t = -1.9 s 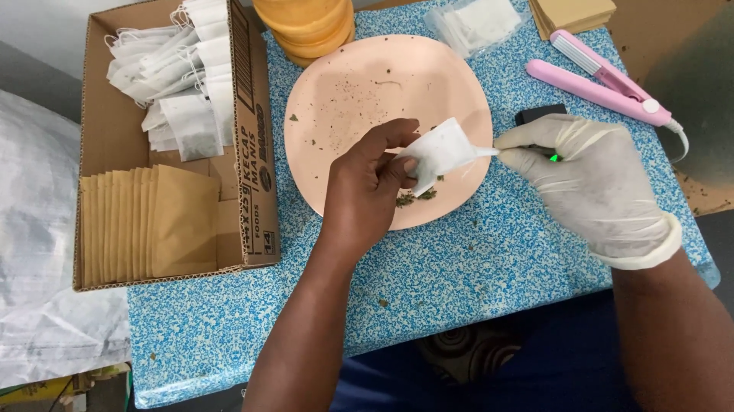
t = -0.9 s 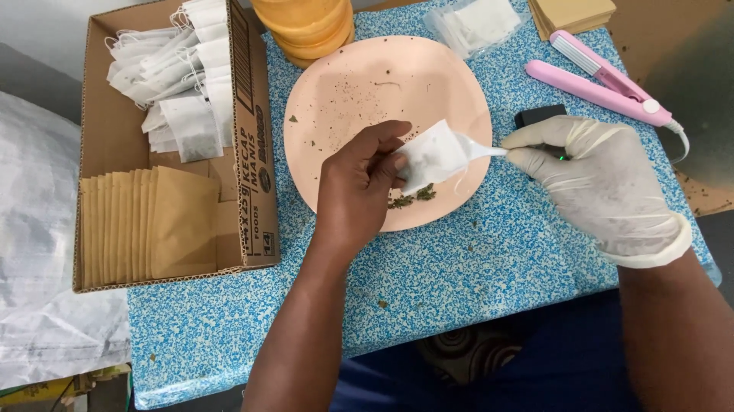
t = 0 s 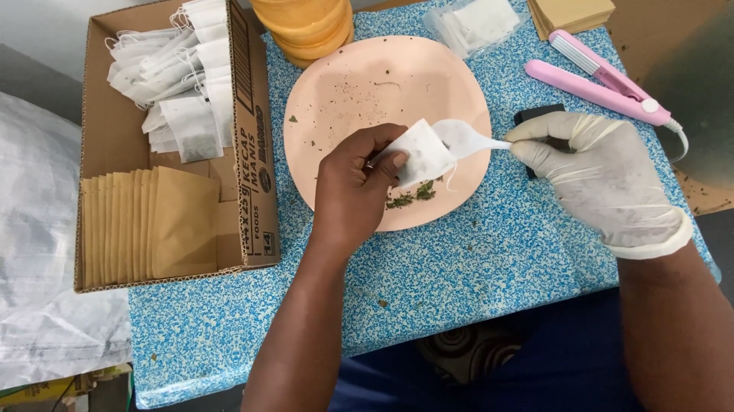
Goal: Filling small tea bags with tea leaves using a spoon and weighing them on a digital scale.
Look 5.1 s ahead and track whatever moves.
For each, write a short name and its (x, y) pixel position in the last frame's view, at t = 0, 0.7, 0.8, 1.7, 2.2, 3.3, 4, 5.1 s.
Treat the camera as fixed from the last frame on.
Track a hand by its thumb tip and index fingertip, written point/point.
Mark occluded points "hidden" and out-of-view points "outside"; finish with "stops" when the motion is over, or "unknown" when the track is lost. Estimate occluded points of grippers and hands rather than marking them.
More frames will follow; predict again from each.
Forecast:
white drawstring tea bag: (417, 154) (373, 118) (373, 124) (455, 163) (369, 128) (394, 145) (407, 146) (372, 138)
white plastic spoon: (483, 142) (458, 149) (444, 157) (432, 166) (425, 171) (483, 114) (455, 112) (435, 135)
left hand: (399, 157)/(407, 133) (350, 130)/(349, 115) (344, 129)/(351, 122) (434, 168)/(434, 153) (350, 131)/(344, 120) (369, 137)/(379, 140) (384, 144)/(393, 140) (352, 131)/(365, 132)
right hand: (510, 148)/(502, 143) (487, 154)/(478, 147) (476, 157)/(470, 152) (467, 161)/(456, 147) (463, 168)/(455, 152) (523, 117)/(519, 113) (493, 115)/(494, 120) (470, 142)/(452, 135)

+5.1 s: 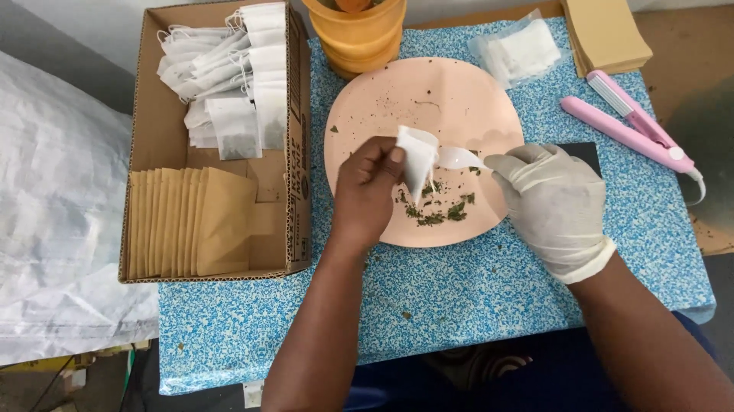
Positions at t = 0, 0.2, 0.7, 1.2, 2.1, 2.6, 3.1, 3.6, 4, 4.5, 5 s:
white drawstring tea bag: (416, 160) (430, 169) (437, 175) (430, 175) (443, 182) (423, 168) (445, 192) (431, 167) (456, 181) (457, 180) (446, 162)
white plastic spoon: (473, 160) (475, 169) (463, 187) (459, 190) (465, 194) (466, 197) (466, 204) (486, 183) (518, 159) (508, 160) (507, 155)
left hand: (399, 152)/(410, 154) (411, 161)/(422, 156) (420, 165)/(429, 159) (414, 160)/(430, 161) (428, 169)/(442, 172) (406, 156)/(422, 157) (433, 175)/(443, 180) (412, 156)/(421, 163) (434, 172)/(443, 175) (432, 171)/(444, 171) (425, 160)/(433, 156)
right hand: (505, 170)/(488, 161) (505, 184)/(487, 166) (507, 202)/(488, 204) (491, 205)/(470, 190) (481, 207)/(472, 199) (482, 205)/(476, 201) (484, 202)/(476, 199) (508, 192)/(496, 183) (540, 176)/(533, 161) (535, 177)/(530, 164) (524, 177)/(521, 157)

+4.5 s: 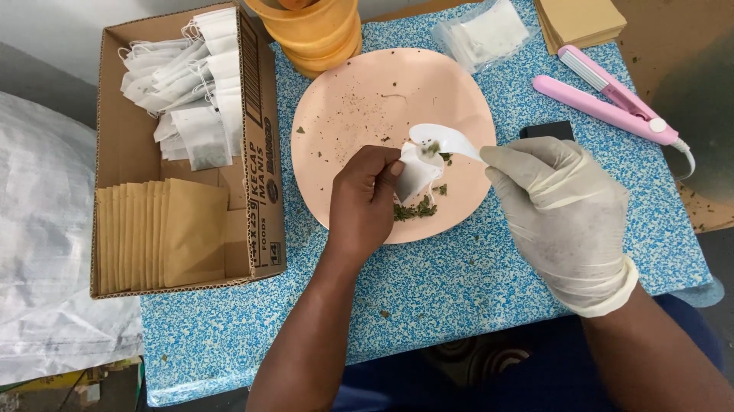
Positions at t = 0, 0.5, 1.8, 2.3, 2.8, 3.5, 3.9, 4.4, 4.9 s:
white drawstring tea bag: (417, 173) (403, 156) (440, 172) (540, 134) (578, 126) (557, 143) stops
white plastic spoon: (464, 148) (470, 143) hidden (442, 190) stops
left hand: (392, 166)/(405, 165) (380, 154)/(390, 150) (451, 189)/(440, 164) (439, 190)/(434, 167) stops
right hand: (494, 163)/(486, 150) (489, 165)/(484, 145) (451, 182)/(466, 169) (555, 156)/(577, 156) (593, 142)/(600, 117) (577, 140)/(592, 115) (642, 117)/(642, 103) (676, 108)/(666, 101) (674, 109)/(664, 102)

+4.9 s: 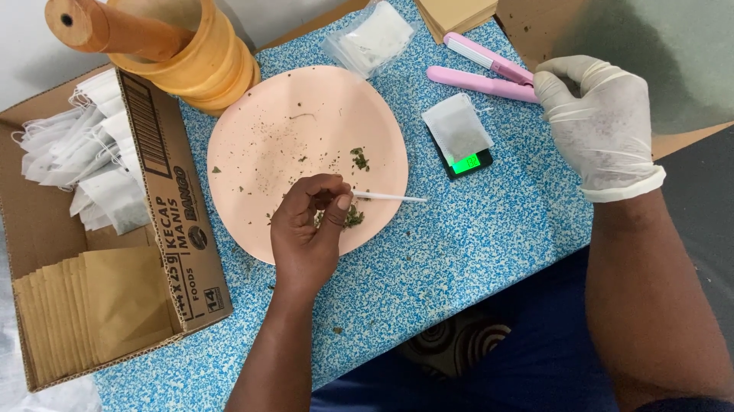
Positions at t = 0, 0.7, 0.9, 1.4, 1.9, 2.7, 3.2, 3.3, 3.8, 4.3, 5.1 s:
white drawstring tea bag: (456, 128) (456, 128) (456, 128) (456, 128) (456, 128) (452, 119) (348, 152) (332, 165) (294, 179) (284, 174) (328, 183)
white plastic spoon: (368, 195) (368, 195) (368, 195) (368, 195) (368, 195) (368, 195) (368, 195) (368, 195) (368, 195) (354, 195) (366, 152)
left hand: (345, 198)/(340, 181) (347, 198)/(342, 181) (345, 198)/(340, 181) (347, 198)/(342, 181) (347, 198)/(344, 182) (347, 198)/(344, 181) (358, 208)/(327, 154) (349, 203)/(313, 151) (290, 186)/(287, 179) (262, 181)/(274, 177) (309, 190)/(320, 190)
right hand: (542, 76)/(534, 70) (535, 79)/(533, 68) (513, 90)/(517, 75) (501, 105)/(502, 87) (475, 128)/(480, 107) (474, 126)/(469, 92) (372, 180)/(368, 149) (359, 190)/(355, 156) (356, 184)/(352, 150) (368, 195)/(372, 189) (387, 152)/(391, 142)

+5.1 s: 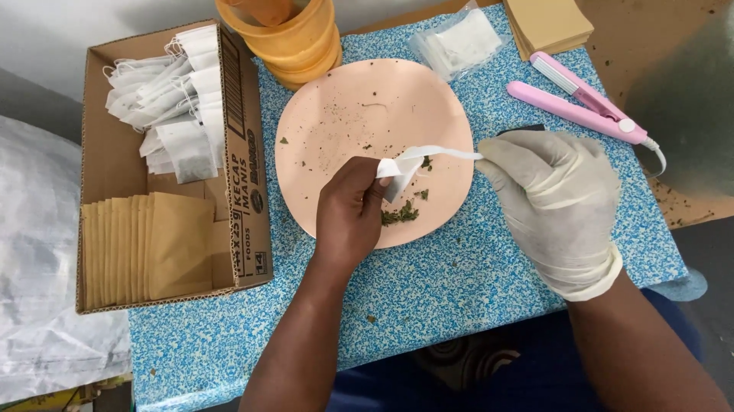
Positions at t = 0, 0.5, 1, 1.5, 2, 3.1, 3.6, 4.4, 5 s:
white drawstring tea bag: (398, 174) (401, 174) (410, 163) (419, 169) stops
white plastic spoon: (445, 151) (437, 164) (459, 159) (461, 170) stops
left hand: (382, 177)/(391, 180) (389, 178)/(392, 157) (391, 183)/(387, 147) (397, 187)/(391, 155) (394, 185)/(392, 156) (384, 174)/(387, 156) (382, 175)/(387, 157) (379, 176)/(390, 158) (385, 176)/(392, 158)
right hand: (472, 155)/(480, 146) (486, 157)/(469, 160) (473, 159)/(479, 149) (471, 172)/(470, 161) (471, 170)/(470, 162) (465, 176)/(464, 164) stops

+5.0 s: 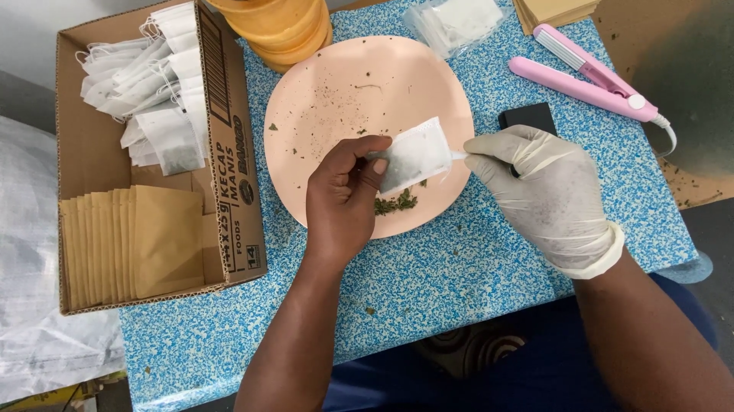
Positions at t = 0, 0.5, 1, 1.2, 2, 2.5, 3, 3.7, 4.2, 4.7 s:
white drawstring tea bag: (413, 154) (413, 156) (413, 157) (413, 159) (412, 157) (408, 158) (408, 160) (407, 157) (401, 155) (390, 148)
left hand: (380, 162)/(386, 142) (382, 164)/(386, 143) (385, 165)/(387, 142) (386, 165)/(389, 142) (385, 165)/(387, 141) (379, 160)/(379, 137) (377, 161)/(380, 140) (375, 158)/(379, 139) (368, 156)/(369, 137) (355, 151)/(354, 129)
right hand: (467, 158)/(465, 146) (465, 159)/(462, 149) (466, 160)/(463, 149) (466, 160)/(464, 149) (466, 160)/(464, 148) (463, 163)/(463, 149) (463, 166)/(461, 154) (467, 162)/(463, 149) (471, 158)/(467, 146) (487, 152)/(481, 138)

